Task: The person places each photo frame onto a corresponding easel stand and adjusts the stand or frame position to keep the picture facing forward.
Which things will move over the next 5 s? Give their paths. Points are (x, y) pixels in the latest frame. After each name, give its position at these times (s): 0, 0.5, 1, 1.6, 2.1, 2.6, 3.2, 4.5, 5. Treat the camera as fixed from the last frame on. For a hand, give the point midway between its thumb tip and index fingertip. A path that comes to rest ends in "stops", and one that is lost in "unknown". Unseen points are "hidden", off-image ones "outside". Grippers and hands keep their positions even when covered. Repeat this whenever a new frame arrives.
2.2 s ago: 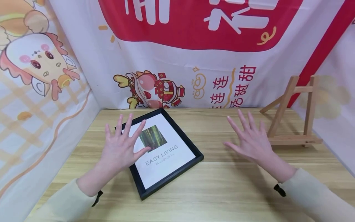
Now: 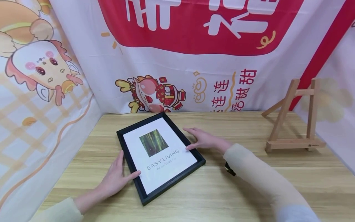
black photo frame: (159, 154) (159, 154) (159, 154) (158, 147) (164, 132) (177, 124) (196, 107) (270, 94) (290, 89)
left hand: (128, 159) (129, 163) (130, 164) (132, 155) (135, 148) (146, 139) (162, 124) (227, 109) (244, 105)
right hand: (182, 137) (181, 140) (182, 140) (183, 135) (191, 122) (205, 115) (230, 107) (302, 107) (321, 105)

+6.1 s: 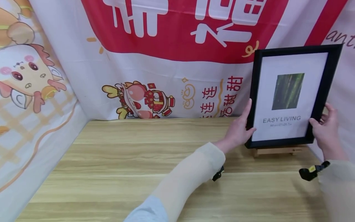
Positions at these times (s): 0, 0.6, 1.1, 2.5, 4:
black photo frame: (289, 97) (287, 100) (288, 100) (282, 101) (236, 103)
wooden easel stand: (279, 150) (279, 150) (279, 150) (274, 151) (228, 155)
left hand: (250, 114) (253, 115) (249, 128) (239, 130) (195, 134)
right hand: (313, 111) (311, 112) (305, 121) (301, 129) (260, 132)

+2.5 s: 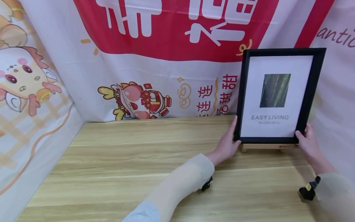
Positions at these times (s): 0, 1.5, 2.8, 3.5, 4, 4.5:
black photo frame: (276, 98) (231, 101) (195, 103) (186, 104) stops
wooden easel stand: (268, 147) (226, 151) (193, 155) (186, 155) stops
left hand: (235, 128) (192, 132) (159, 136) (152, 139) (155, 144) (155, 144)
right hand: (295, 125) (255, 129) (223, 132) (215, 131) (212, 140) (212, 140)

